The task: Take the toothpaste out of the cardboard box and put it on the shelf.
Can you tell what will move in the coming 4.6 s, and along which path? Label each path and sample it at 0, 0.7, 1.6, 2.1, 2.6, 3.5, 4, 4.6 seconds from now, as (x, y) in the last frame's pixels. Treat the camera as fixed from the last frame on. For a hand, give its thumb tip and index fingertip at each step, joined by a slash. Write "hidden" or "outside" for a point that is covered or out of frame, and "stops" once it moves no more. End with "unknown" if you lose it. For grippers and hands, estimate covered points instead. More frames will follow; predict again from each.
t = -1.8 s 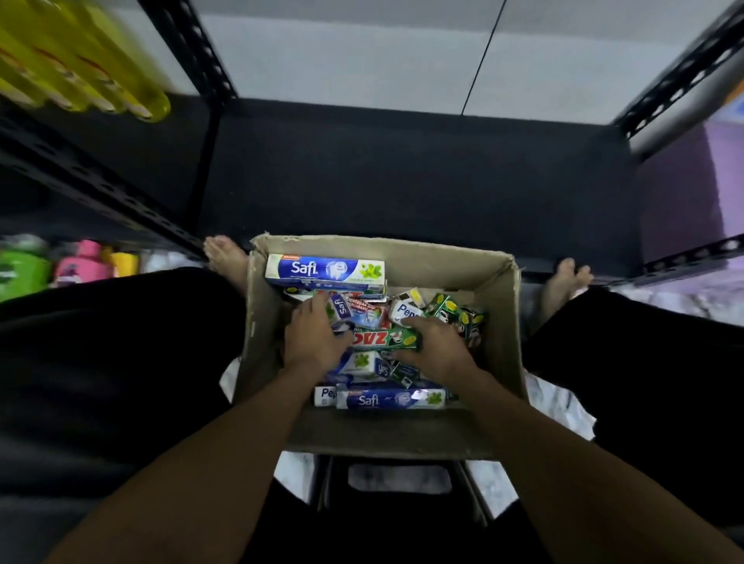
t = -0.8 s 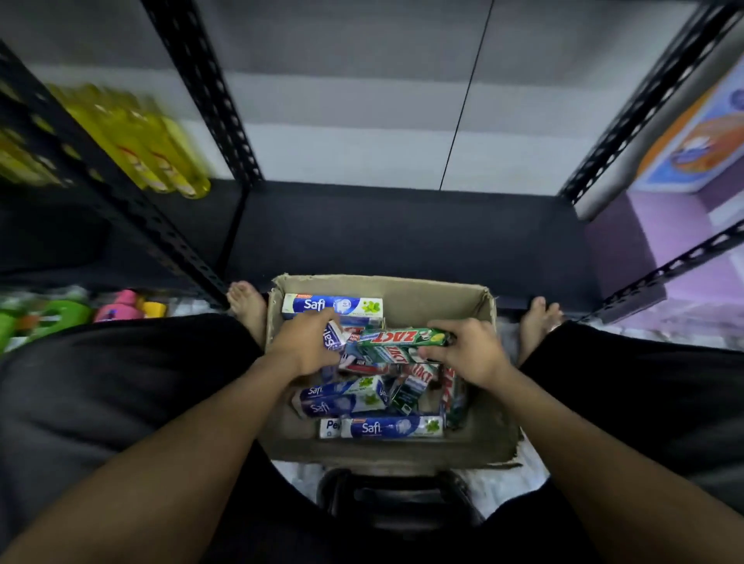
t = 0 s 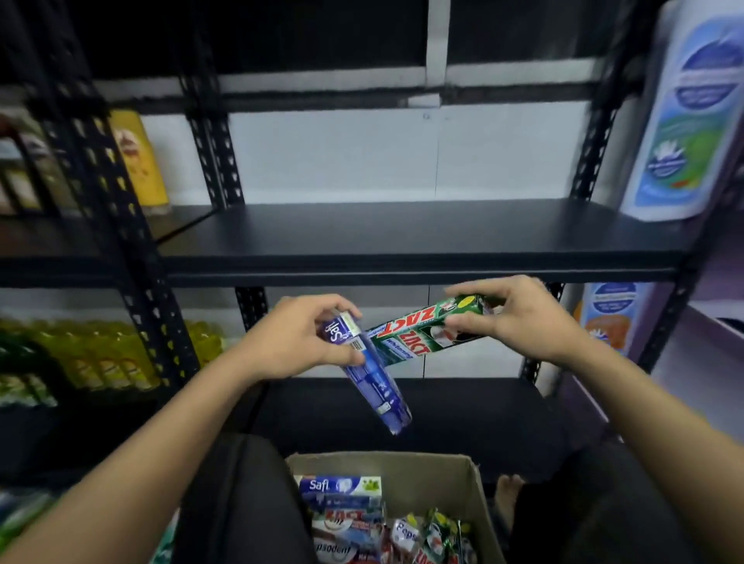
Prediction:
blue Safi toothpaste box: (370, 374) (357, 198) (353, 203) (350, 204) stops
green Zact toothpaste box: (425, 330) (473, 214) (452, 193) (461, 197) stops
left hand: (364, 364)/(361, 324) (336, 191)/(315, 158) (339, 206)/(319, 198) (318, 204)/(311, 195) (312, 204)/(314, 195) (390, 297)/(383, 268) (378, 486)/(371, 469) outside
right hand: (449, 321)/(446, 295) (493, 210)/(506, 195) (460, 202)/(472, 193) (487, 200)/(491, 188) (492, 201)/(494, 188) (410, 297)/(408, 279) (410, 503)/(404, 485) outside

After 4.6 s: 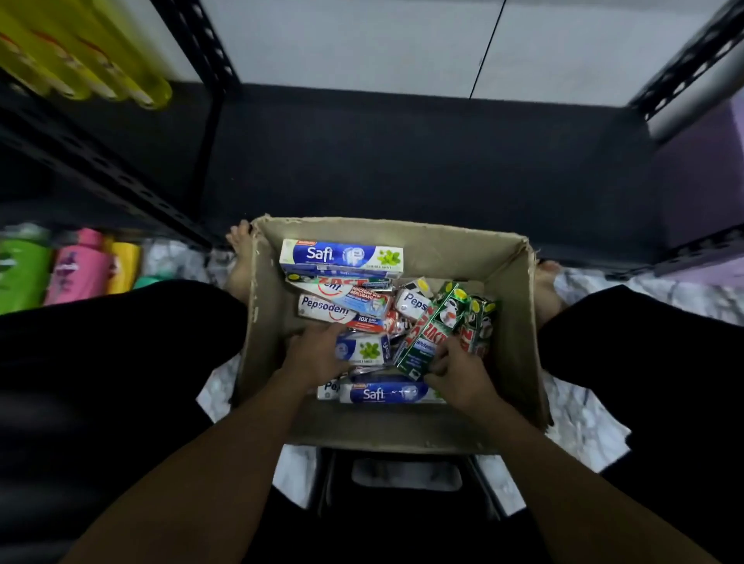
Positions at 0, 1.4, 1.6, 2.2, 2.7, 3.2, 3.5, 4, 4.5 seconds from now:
blue Safi toothpaste box: (352, 349) (334, 357) (338, 356) (503, 282) hidden hidden hidden hidden hidden
blue Safi toothpaste box: (391, 392) (395, 398) (396, 401) (596, 307) hidden hidden hidden hidden hidden
left hand: (356, 367)/(346, 330) (333, 369)/(327, 342) (334, 362)/(331, 333) (462, 253)/(478, 176) unknown
right hand: (428, 383)/(438, 361) (432, 415)/(435, 389) (436, 413)/(427, 390) (647, 287)/(636, 262) unknown

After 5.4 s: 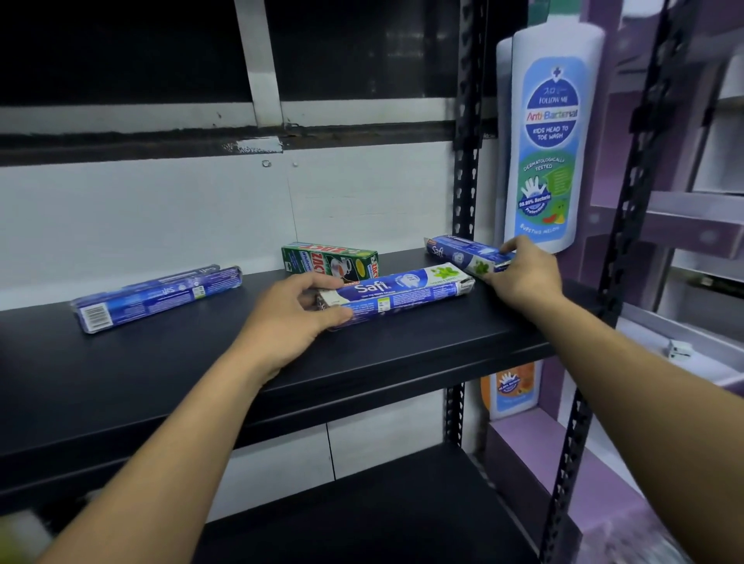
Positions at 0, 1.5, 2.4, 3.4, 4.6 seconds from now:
blue Safi toothpaste box: (470, 256) hidden hidden hidden (448, 246)
left hand: (350, 313)/(344, 287) outside outside outside outside
right hand: (487, 272)/(504, 253) outside outside outside outside

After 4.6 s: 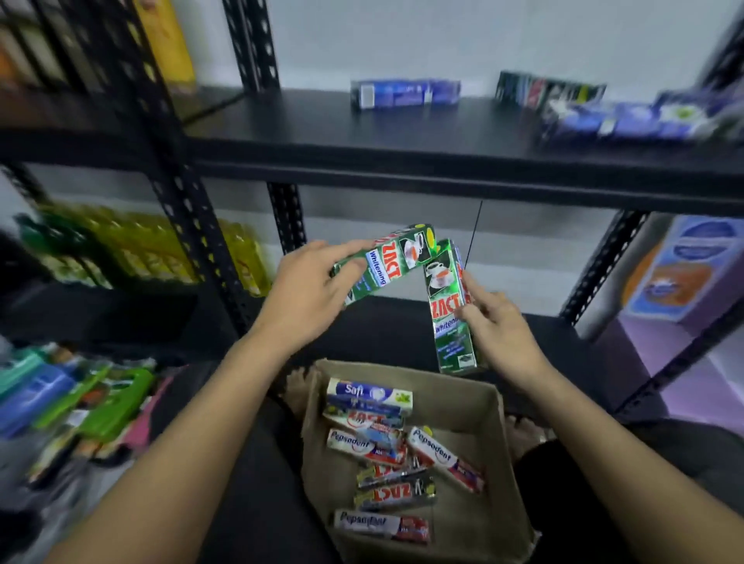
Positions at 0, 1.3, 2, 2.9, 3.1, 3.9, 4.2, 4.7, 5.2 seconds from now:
green Zact toothpaste box: (385, 262) (283, 80) (273, 83) (276, 82) (275, 92) stops
green Zact toothpaste box: (449, 307) (438, 93) (425, 95) stops
left hand: (357, 257)/(375, 239) (276, 112)/(260, 72) (269, 107)/(256, 74) (272, 96)/(247, 63) (291, 98)/(265, 58) (377, 312)/(367, 291) (382, 403)/(370, 389) (381, 477)/(374, 466) (377, 484)/(363, 464)
right hand: (460, 301)/(455, 263) (434, 118)/(438, 88) (419, 107)/(426, 72) (411, 113)/(415, 81) (417, 98)/(415, 72) (411, 341)/(411, 311) (413, 417)/(421, 413) (430, 470)/(431, 458) (414, 492)/(422, 472)

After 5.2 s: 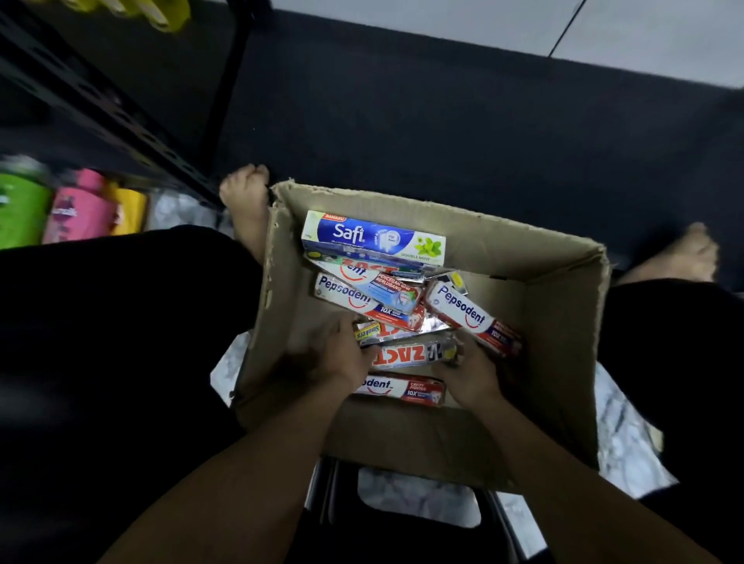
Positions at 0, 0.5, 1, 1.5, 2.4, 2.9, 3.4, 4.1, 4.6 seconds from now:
red and white Pepsodent box: (473, 319) (473, 319) (465, 312) (476, 335) (510, 318) hidden hidden hidden hidden
silver Zact toothpaste box: (407, 354) (403, 370) stops
left hand: (381, 351)/(364, 323) (371, 356)/(361, 334) (360, 390)/(353, 365) (362, 390)/(349, 378) (362, 375)/(383, 352) unknown
right hand: (430, 368)/(442, 339) (433, 381)/(452, 368) (465, 335)/(484, 311) (458, 352)/(478, 341) (510, 347)/(520, 308) unknown

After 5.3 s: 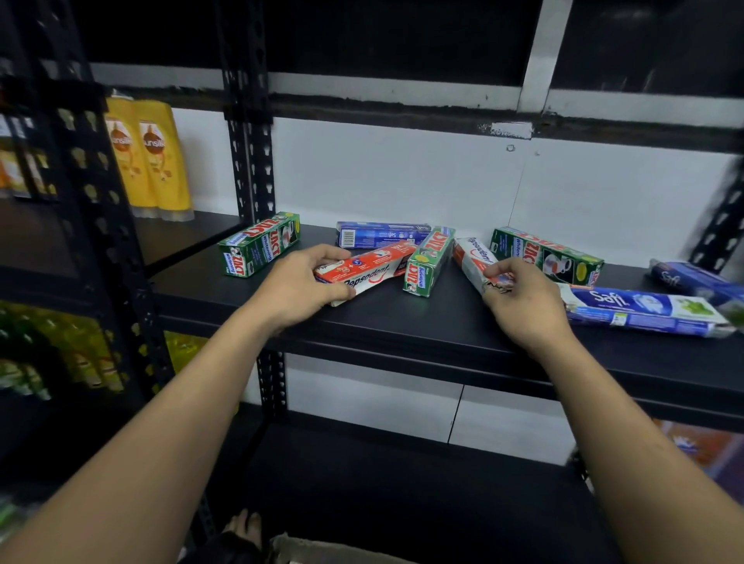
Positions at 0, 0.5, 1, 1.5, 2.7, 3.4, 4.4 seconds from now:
red and white Pepsodent box: (481, 265) (485, 269) (495, 280) stops
left hand: (354, 292)/(351, 255) (362, 296)/(350, 254) (383, 498)/(386, 457) outside outside outside outside/(382, 545)
right hand: (489, 289)/(486, 271) (507, 306)/(503, 284) (436, 490)/(429, 458) outside outside outside outside

